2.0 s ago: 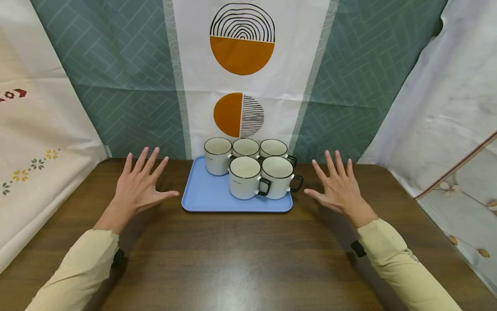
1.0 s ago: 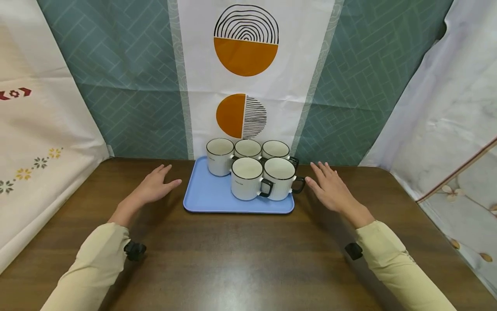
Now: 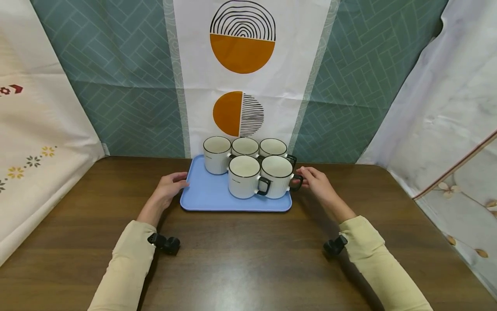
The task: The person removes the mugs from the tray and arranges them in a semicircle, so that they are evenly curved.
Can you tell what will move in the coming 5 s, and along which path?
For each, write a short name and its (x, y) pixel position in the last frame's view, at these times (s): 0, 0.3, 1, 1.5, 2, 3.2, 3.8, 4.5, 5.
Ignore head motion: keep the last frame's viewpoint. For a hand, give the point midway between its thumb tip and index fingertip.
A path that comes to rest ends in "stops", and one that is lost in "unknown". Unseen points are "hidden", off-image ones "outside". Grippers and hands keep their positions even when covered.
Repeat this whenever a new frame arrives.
white mug with black handle: (276, 177) (276, 177) (276, 177) (277, 178) (276, 178) (321, 145) (316, 160) (313, 163) (313, 164)
right hand: (297, 170) (293, 172) (291, 181) (294, 181) (297, 179) (346, 149) (336, 162) (330, 166) (332, 148)

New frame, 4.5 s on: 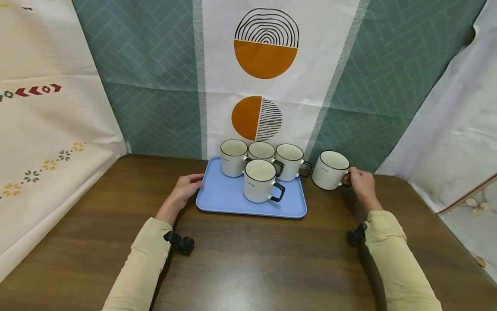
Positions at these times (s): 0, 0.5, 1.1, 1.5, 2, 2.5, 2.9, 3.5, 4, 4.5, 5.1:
white mug with black handle: (259, 181) (259, 181) (259, 181) (259, 181) (259, 181) (260, 181) (260, 184) (279, 178) (324, 148) (370, 139) (378, 164)
right hand: (348, 174) (351, 156) (305, 163) (280, 179) (269, 193) (274, 188) (277, 188) (301, 180) (347, 153) (394, 145) (398, 165)

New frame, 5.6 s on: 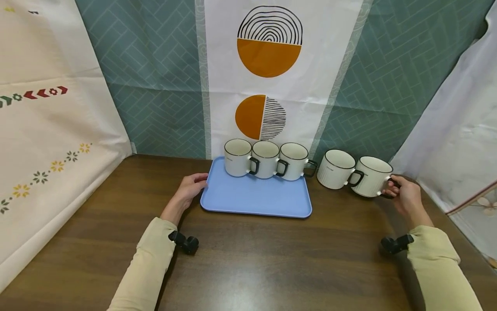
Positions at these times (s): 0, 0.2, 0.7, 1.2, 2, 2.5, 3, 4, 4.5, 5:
right hand: (391, 178) (392, 181) (388, 185) (386, 185) (384, 185) (383, 185) (390, 171) (313, 164) (304, 165) (303, 165)

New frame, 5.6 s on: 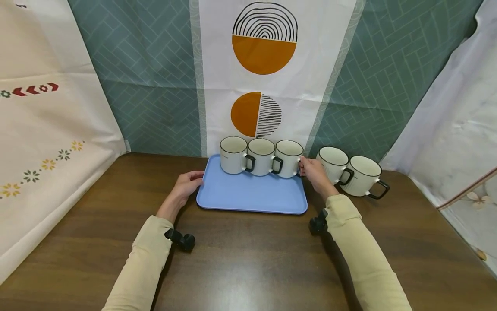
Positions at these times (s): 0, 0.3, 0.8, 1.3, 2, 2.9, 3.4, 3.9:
white mug with black handle: (288, 159) (289, 160) (299, 157) (331, 143) (417, 149) (403, 188) (399, 192) (391, 200)
right hand: (300, 163) (302, 162) (316, 157) (358, 145) (448, 158) (431, 191) (426, 201) (419, 207)

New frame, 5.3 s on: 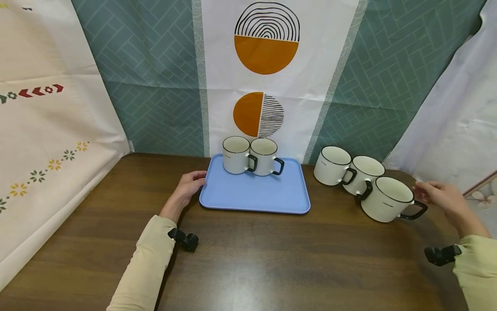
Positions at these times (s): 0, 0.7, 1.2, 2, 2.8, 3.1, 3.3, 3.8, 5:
white mug with black handle: (263, 156) (263, 156) (263, 156) (263, 157) (270, 159) (278, 162) (281, 161) (301, 171) (367, 221)
right hand: (409, 183) (321, 155) (285, 152) (268, 163) (282, 160) (292, 160) (297, 161) (321, 172) (395, 225)

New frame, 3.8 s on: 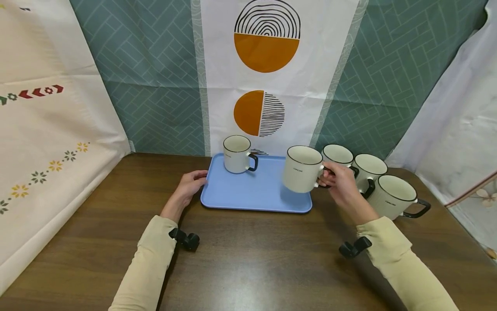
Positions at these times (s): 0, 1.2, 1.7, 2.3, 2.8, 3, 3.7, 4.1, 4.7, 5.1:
white mug with black handle: (303, 169) (370, 220) (387, 223) stops
right hand: (323, 170) (398, 224) (416, 230) (420, 230) unknown

